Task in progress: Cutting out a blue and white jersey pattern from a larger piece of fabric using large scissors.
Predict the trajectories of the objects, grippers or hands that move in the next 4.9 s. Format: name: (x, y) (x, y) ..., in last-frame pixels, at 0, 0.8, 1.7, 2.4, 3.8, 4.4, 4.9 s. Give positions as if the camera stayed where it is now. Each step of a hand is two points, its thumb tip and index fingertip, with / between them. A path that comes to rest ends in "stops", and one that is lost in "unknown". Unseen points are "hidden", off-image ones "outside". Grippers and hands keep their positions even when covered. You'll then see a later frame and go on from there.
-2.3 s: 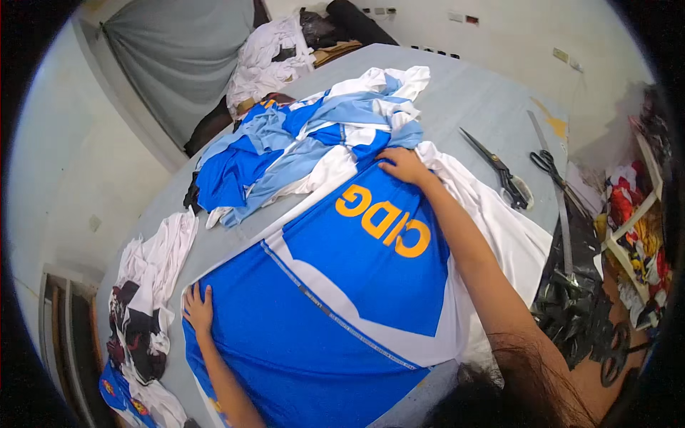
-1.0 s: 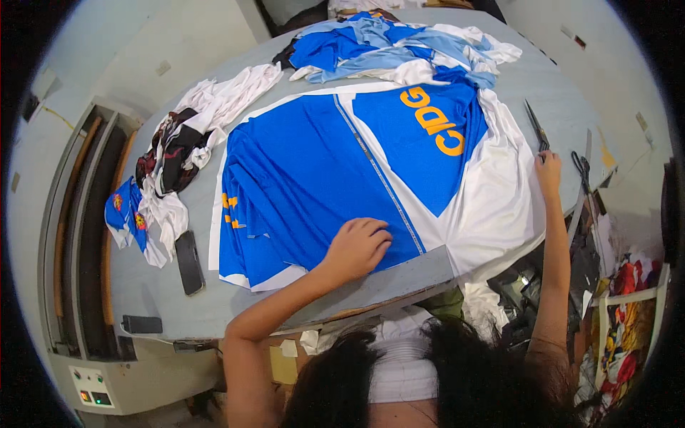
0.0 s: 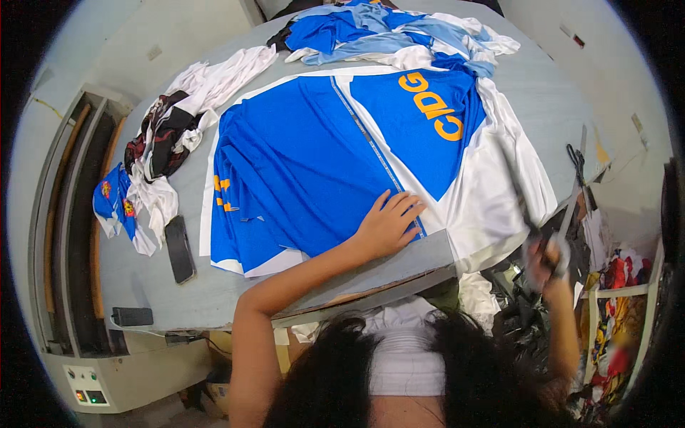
large black scissors with wrapped handle: (531, 223) (468, 312) (457, 292) (443, 268) (429, 224) (420, 209) (408, 189)
left hand: (418, 229)/(423, 208) (412, 241)/(411, 203) (413, 245)/(394, 194) unknown
right hand: (552, 237)/(540, 242) (473, 352)/(470, 336) (471, 334)/(462, 320) (438, 303)/(449, 303) (424, 250)/(449, 275) (415, 232)/(443, 257) (405, 210)/(432, 237)

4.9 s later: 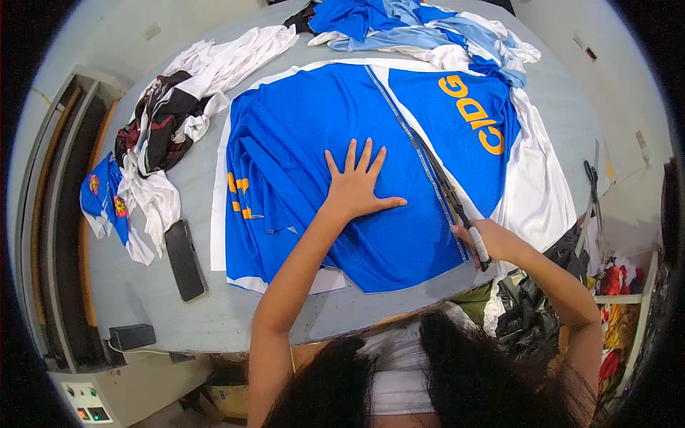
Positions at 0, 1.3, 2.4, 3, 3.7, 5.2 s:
large black scissors with wrapped handle: (454, 201) (448, 198) (437, 200) (437, 201) (430, 188) (419, 166)
right hand: (452, 224)/(474, 252) (450, 231)/(476, 256) (438, 224)/(465, 260) (438, 225)/(460, 250) (429, 211)/(457, 243) (415, 184)/(436, 204)

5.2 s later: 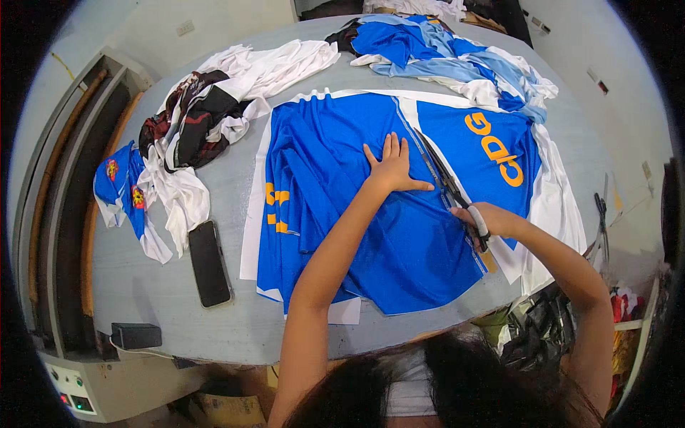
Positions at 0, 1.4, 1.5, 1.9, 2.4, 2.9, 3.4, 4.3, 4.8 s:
large black scissors with wrapped handle: (454, 193) (472, 222) (469, 218) (481, 233) (474, 231) (447, 208) (445, 204) (440, 193) (437, 187)
right hand: (450, 210)/(465, 230) (485, 253)/(497, 279) (479, 251)/(495, 277) (489, 262)/(499, 280) (482, 256)/(493, 277) (452, 223)/(464, 258) (444, 220)/(460, 255) (433, 207)/(448, 234) (432, 202)/(446, 227)

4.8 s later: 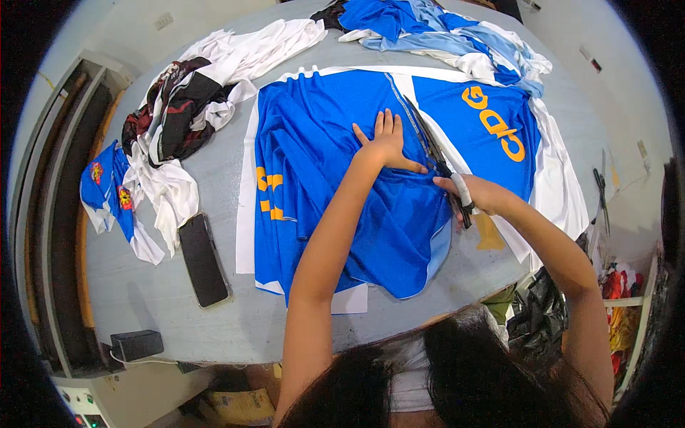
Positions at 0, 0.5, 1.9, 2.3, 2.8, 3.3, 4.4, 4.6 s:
large black scissors with wrapped handle: (440, 163) (435, 146) (428, 114) (425, 108) (412, 102) (408, 100) stops
left hand: (424, 178)/(392, 116) (421, 177)/(392, 117) (396, 126)/(389, 111) (387, 86)/(381, 73) (394, 103)/(374, 69) unknown
right hand: (435, 179)/(451, 204) (426, 166)/(437, 182) (416, 132)/(426, 147) (417, 139)/(426, 158) (411, 134)/(425, 149) (409, 128)/(423, 146) (408, 133)/(418, 142) (404, 128)/(414, 138)

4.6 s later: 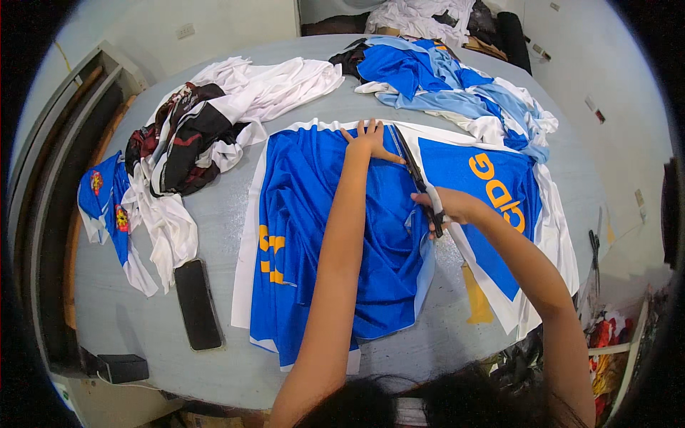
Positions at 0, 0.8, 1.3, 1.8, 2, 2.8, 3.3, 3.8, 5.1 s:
large black scissors with wrapped handle: (418, 177) (487, 228) (568, 260) (559, 247) (566, 267) (566, 267) (566, 267) (566, 267) (540, 320)
large blue jersey body panel: hidden (333, 231) (329, 224) (423, 256) (432, 261) (420, 324) outside (422, 215) (358, 241)
white fabric with blue CIDG sleeve panel: (501, 210) (516, 216) (564, 219) (563, 240) stops
right hand: (411, 197)/(418, 206) (474, 255)/(483, 272) (559, 246)/(556, 254) (536, 263)/(544, 264) (528, 263)/(539, 246) (506, 273)/(506, 264) unknown

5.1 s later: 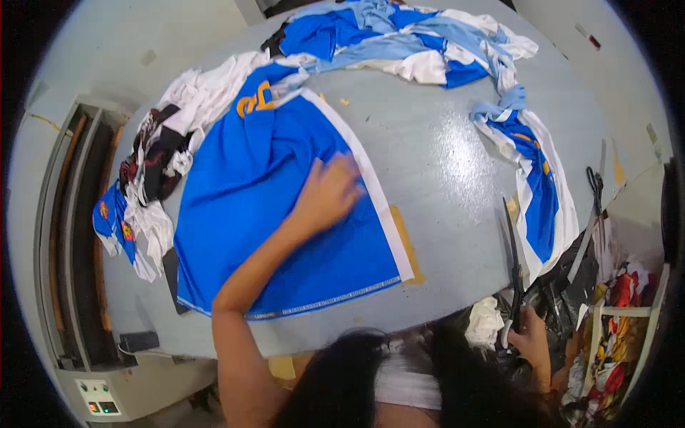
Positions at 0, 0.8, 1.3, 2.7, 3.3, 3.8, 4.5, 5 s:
large black scissors with wrapped handle: (516, 280) (466, 337) (476, 339) (465, 319) (461, 302) (454, 289) (437, 257) (436, 250)
large blue jersey body panel: (280, 209) (290, 225) (287, 221) (286, 217) stops
left hand: (352, 184)/(351, 164) (411, 267)/(418, 232) (406, 278)/(408, 231) (405, 280)/(391, 221) (408, 282)/(389, 220) stops
right hand: (510, 328)/(519, 316) (470, 377)/(475, 370) (485, 379)/(487, 377) (462, 361)/(474, 360) (459, 344)/(473, 342) (451, 327)/(469, 325) (438, 298)/(464, 305) (438, 284)/(463, 288)

